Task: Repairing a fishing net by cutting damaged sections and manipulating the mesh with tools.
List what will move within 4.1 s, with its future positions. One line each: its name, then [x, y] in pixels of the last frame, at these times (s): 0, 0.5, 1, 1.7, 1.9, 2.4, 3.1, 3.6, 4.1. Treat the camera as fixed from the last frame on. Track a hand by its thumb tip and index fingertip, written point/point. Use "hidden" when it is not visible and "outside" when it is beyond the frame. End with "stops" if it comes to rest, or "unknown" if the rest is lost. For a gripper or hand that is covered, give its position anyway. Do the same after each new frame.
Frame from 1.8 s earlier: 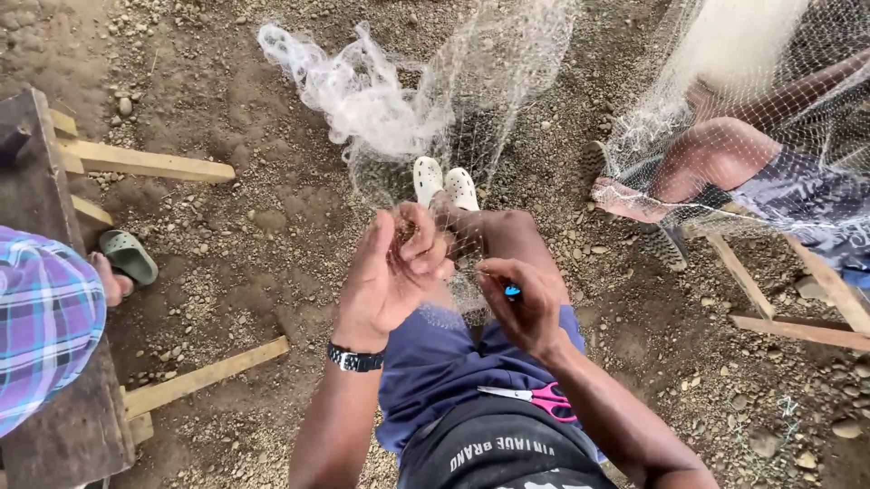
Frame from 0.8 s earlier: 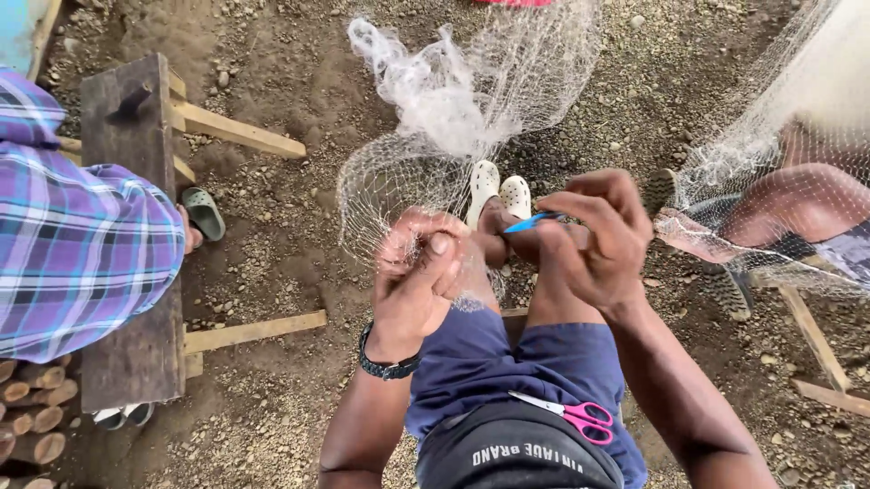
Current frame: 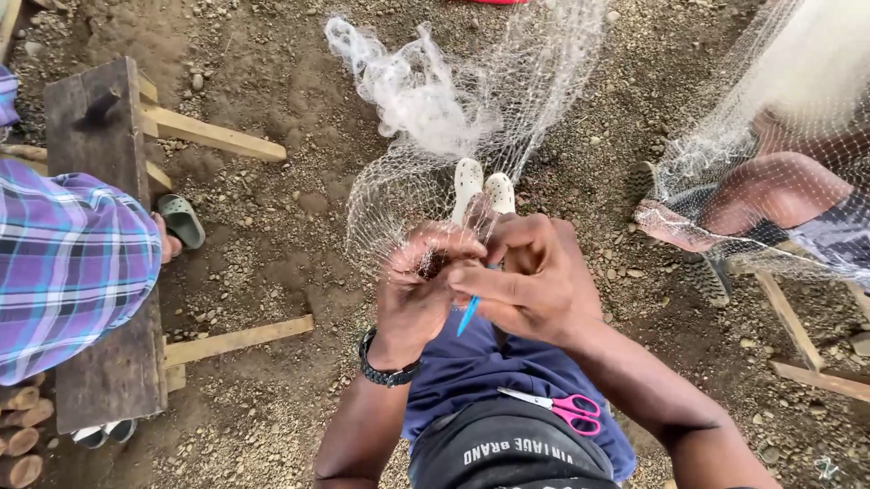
blue netting needle: [472, 307] [784, 277] [866, 282] [669, 285] [557, 218] [692, 293] [677, 212] [829, 96] outside
white mesh fishing net: [455, 143] [449, 143] [468, 151] [472, 138] [474, 137] [467, 143] [449, 148] [462, 144] [462, 144]
left hand: [468, 262]/[475, 241] [463, 257]/[460, 242] [486, 274]/[492, 259] [492, 251]/[493, 239] [479, 266]/[485, 259] [475, 264]/[482, 255] [449, 262]/[456, 245] [428, 262]/[467, 252] [479, 255]/[477, 246]
right hand: [470, 313]/[455, 280] [868, 306]/outside [811, 279]/[783, 240] [650, 242]/[603, 237] [576, 219]/[571, 198] [623, 271]/[607, 246] [644, 237]/[632, 185] [723, 101]/[735, 74] [786, 30]/[787, 19]

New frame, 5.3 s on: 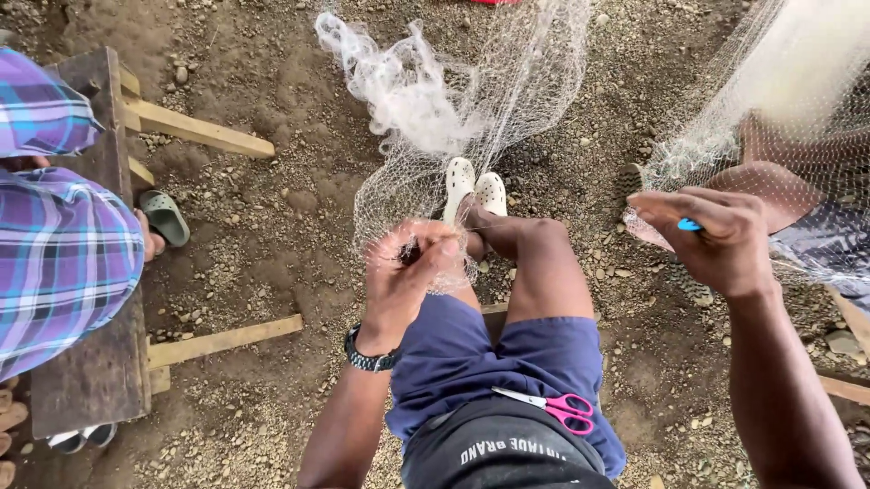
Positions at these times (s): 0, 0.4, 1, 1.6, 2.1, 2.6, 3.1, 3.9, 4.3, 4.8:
blue netting needle: [689, 225] [695, 284] [470, 389] [465, 242] [474, 257] [632, 335] [641, 388] [602, 390] [658, 312] [530, 301]
white mesh fishing net: [455, 143] [459, 142] [437, 141] [434, 138] [458, 138] [457, 136] [467, 132] [473, 134] [480, 121] [479, 117]
left hand: [410, 245]/[447, 234] [448, 270]/[445, 256] [429, 249]/[424, 240] [437, 239]/[444, 232] [461, 247]/[452, 245] [460, 275]/[461, 262] [416, 252]/[464, 262] [484, 259]/[470, 261] [486, 246]/[490, 253] [477, 178]/[496, 170]
right hand: [644, 214]/[638, 201] [658, 291]/[633, 287] [494, 381]/[457, 347] [482, 239]/[470, 221] [466, 279]/[454, 253] [603, 329]/[593, 299] [619, 372]/[590, 339] [595, 362]/[573, 338] [608, 280]/[605, 274] [499, 283]/[505, 285]

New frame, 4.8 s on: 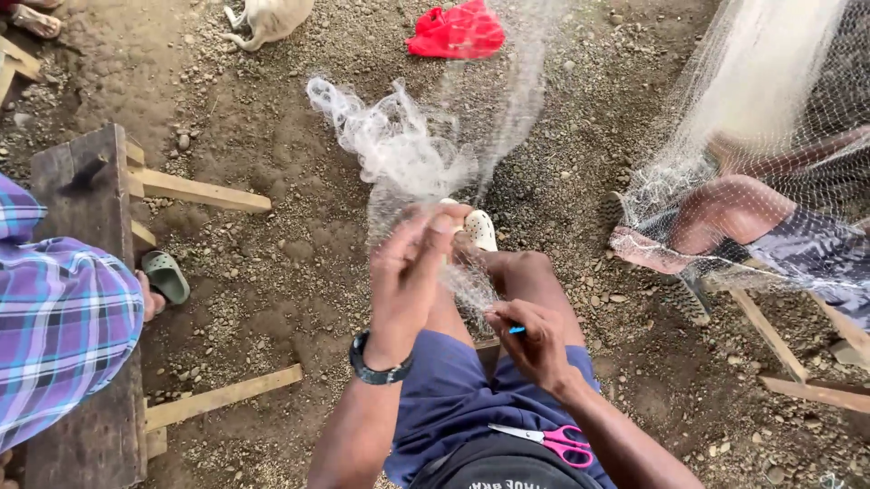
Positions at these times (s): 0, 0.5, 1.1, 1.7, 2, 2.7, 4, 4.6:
blue netting needle: [517, 330] [537, 296] [412, 244] [428, 276] [564, 317] [574, 306] [578, 430] [481, 275]
white mesh fishing net: [449, 166] [395, 179] [375, 194] [399, 192] [404, 195] [421, 187] [435, 184] [434, 188]
left hand: [448, 220]/[466, 212] [397, 251]/[402, 242] [354, 273]/[366, 266] [397, 261]/[407, 260] [413, 269]/[424, 262] [447, 266]/[447, 245] [469, 296]/[456, 284] [418, 275]/[449, 296]
right hand: [485, 316]/[491, 317] [526, 310]/[496, 273] [421, 237]/[416, 230] [437, 281]/[432, 260] [592, 344]/[560, 314] [597, 309]/[575, 292] [574, 435]/[524, 409] [490, 267]/[481, 271]

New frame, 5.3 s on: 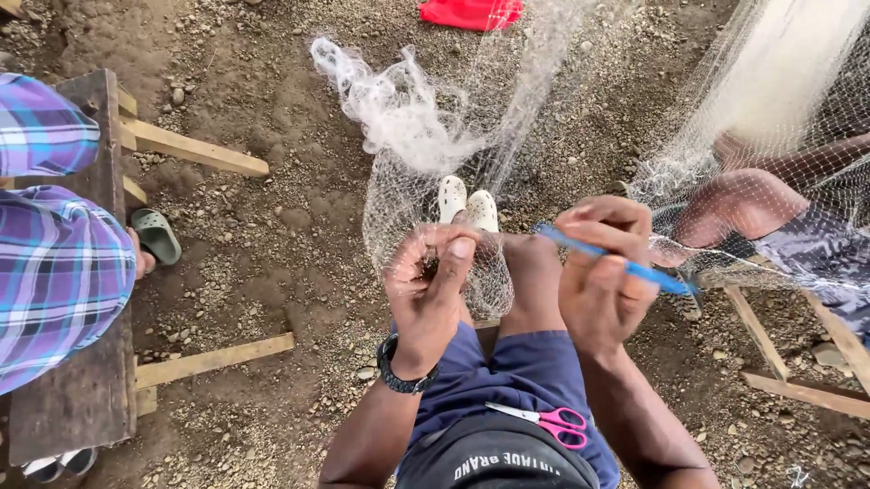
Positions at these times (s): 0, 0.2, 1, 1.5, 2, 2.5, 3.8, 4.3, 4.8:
blue netting needle: [616, 261] [727, 311] [549, 352] [530, 379] [518, 384] [508, 366] [507, 352] [508, 350] [538, 421]
white mesh fishing net: [455, 149] [445, 152] [436, 154] [447, 152] [455, 150] [472, 150] [479, 152] [483, 151] [437, 164]
left hand: [466, 248]/[475, 244] [436, 240]/[449, 241] [430, 230]/[439, 234] [441, 233]/[455, 239] [445, 238]/[458, 244] [472, 238]/[486, 242] [482, 231]/[495, 234] [484, 231]/[497, 233] [452, 274]/[442, 260]
right hand: [636, 273]/[582, 239] [773, 317]/[743, 292] [522, 338]/[512, 321] [523, 364]/[495, 341] [515, 366]/[486, 343] [498, 350]/[479, 337] [509, 349]/[490, 325] [509, 347]/[490, 324] [538, 403]/[495, 371]

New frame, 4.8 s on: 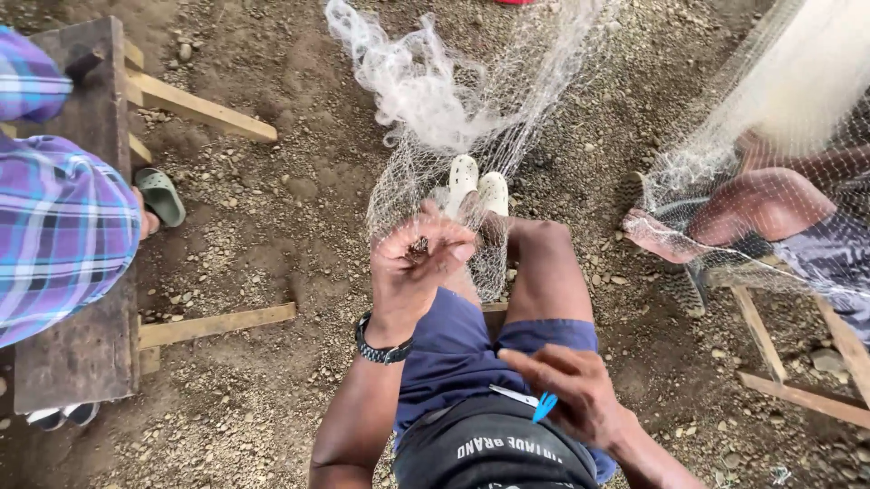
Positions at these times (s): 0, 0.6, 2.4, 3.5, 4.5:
blue netting needle: [545, 406] [655, 245] [764, 333] [584, 353] [509, 238]
white mesh fishing net: [462, 136] [478, 149] [496, 140] [494, 137] [470, 135]
left hand: [470, 253]/[461, 237] [459, 261]/[457, 245] [441, 250]/[479, 223] [509, 241]/[509, 234] [465, 231]/[486, 221]
right hand: [546, 388]/[505, 353] [658, 198]/[707, 214] [720, 333]/[731, 293] [576, 340]/[564, 325] [522, 240]/[521, 218]

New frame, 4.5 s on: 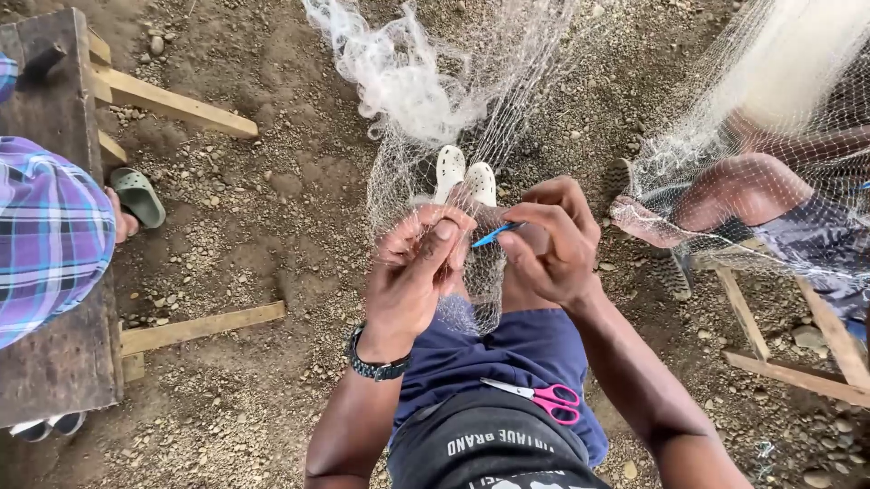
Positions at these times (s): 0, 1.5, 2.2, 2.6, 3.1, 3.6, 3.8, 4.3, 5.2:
blue netting needle: [495, 234] [701, 242] [555, 217] [648, 289] [675, 219] [714, 102] [764, 107] [658, 181] [636, 236]
white mesh fishing net: [451, 129] [466, 115] [491, 121] [490, 121] [465, 121] [464, 116] [469, 116] [459, 119] [450, 120]
left hand: [450, 228]/[471, 218] [465, 254]/[455, 234] [483, 247]/[499, 250] [490, 243]/[507, 237] [471, 248]/[477, 227] [414, 240]/[479, 240] [410, 238]/[473, 232] [451, 255]/[444, 235] [469, 226]/[467, 223]
right hand: [508, 235]/[507, 213] [693, 269]/[693, 246] [572, 218]/[564, 193] [599, 293]/[580, 246] [643, 244]/[646, 193] [645, 123]/[660, 105] [652, 97]/[692, 83] [603, 166]/[620, 161] [593, 233]/[582, 223]

